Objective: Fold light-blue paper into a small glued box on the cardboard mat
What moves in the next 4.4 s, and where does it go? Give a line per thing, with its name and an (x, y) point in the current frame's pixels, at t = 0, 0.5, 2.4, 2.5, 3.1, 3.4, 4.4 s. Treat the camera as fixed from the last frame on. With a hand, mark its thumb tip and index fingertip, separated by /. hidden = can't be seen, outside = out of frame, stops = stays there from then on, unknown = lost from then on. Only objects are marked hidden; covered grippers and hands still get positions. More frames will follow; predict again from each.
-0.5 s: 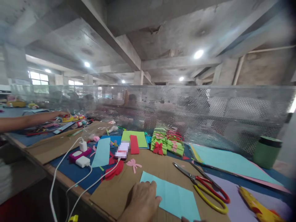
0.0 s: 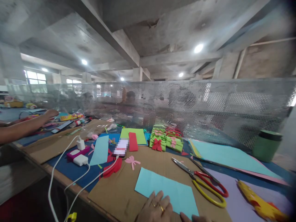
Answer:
folded light-blue paper: (166, 192) (163, 190) (163, 189) (165, 191) (160, 189) (157, 187) (156, 187)
left hand: (171, 214)/(173, 207) outside/(172, 206) (175, 217)/(180, 205) outside/(180, 209) outside/(180, 213) outside/(180, 215) outside/(179, 210)

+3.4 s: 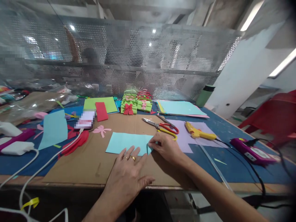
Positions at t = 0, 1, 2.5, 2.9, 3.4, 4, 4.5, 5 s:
right hand: (150, 144)/(149, 146) (149, 144)/(150, 145) (151, 143)/(151, 144) (153, 156)/(153, 159) (153, 156)/(154, 160) (155, 152)/(149, 152) (158, 153)/(154, 154) (152, 148)/(155, 148)

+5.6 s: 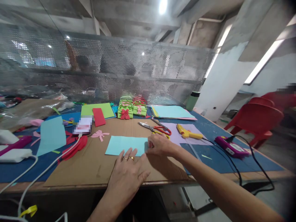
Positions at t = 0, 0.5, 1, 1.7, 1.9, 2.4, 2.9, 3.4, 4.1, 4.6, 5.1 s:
left hand: (148, 169)/(146, 154) (148, 170)/(146, 154) (147, 170)/(146, 154) (144, 153)/(140, 158) (144, 154)/(143, 158) (142, 159)/(143, 159) (141, 155)/(145, 157) (141, 157)/(143, 160) (140, 157)/(146, 157) (139, 160)/(144, 159) (139, 160)/(145, 159)
right hand: (146, 152)/(151, 148) (153, 147)/(153, 146) (156, 141)/(155, 144) (153, 152)/(154, 155) (154, 152)/(153, 155) (154, 152)/(153, 155) (154, 152)/(154, 155) (154, 152)/(153, 155) (154, 152)/(153, 155) (149, 151)/(154, 151) (154, 146)/(153, 145)

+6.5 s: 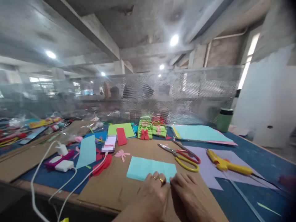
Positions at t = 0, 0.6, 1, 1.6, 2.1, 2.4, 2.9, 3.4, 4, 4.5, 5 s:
folded light-blue paper: (151, 170) (150, 169) (150, 171) (158, 180) (155, 185) (154, 184) (158, 182) stops
left hand: (166, 194)/(169, 187) (182, 218)/(167, 184) (138, 185)/(137, 170) outside/(149, 192) (145, 217)/(151, 209) (141, 208)/(148, 208) (145, 193)/(146, 201) (146, 191)/(145, 198) (145, 191)/(144, 195) stops
right hand: (176, 190)/(171, 189) (182, 186)/(181, 188) (161, 199)/(159, 187) outside/(149, 200) (161, 221)/(155, 207) outside/(155, 208) (162, 221)/(155, 209) (162, 221)/(154, 205) (161, 221)/(154, 207) (159, 220)/(152, 204) (159, 221)/(152, 204)

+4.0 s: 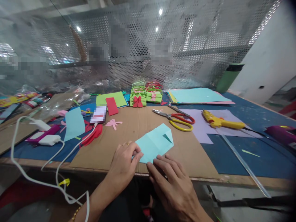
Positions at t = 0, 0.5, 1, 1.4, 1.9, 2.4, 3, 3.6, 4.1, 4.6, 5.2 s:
left hand: (140, 153)/(139, 156) (139, 152)/(140, 156) (139, 152)/(139, 155) (138, 152)/(140, 155) (140, 156)/(141, 158) (152, 175)/(142, 154) (155, 184)/(145, 157) (152, 183)/(142, 158) (149, 180)/(143, 160) stops
right hand: (155, 174)/(148, 165) (153, 174)/(146, 163) (153, 174)/(146, 163) (153, 174)/(146, 163) (154, 175)/(146, 164) (153, 177)/(146, 163) (151, 175)/(145, 162) (153, 175)/(146, 163) (148, 175)/(146, 173) (151, 177)/(150, 178) (150, 177)/(150, 176)

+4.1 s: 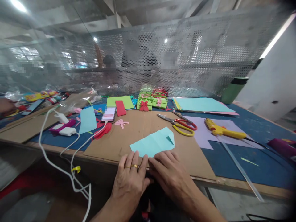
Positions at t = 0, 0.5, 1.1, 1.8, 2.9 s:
left hand: (151, 175)/(147, 156) (151, 175)/(147, 156) (151, 173)/(147, 156) (155, 175)/(146, 156) (137, 156)/(129, 156)
right hand: (150, 168)/(149, 166) (153, 170)/(152, 172) (152, 170)/(152, 170) (150, 168)/(152, 170) (151, 168)/(150, 168)

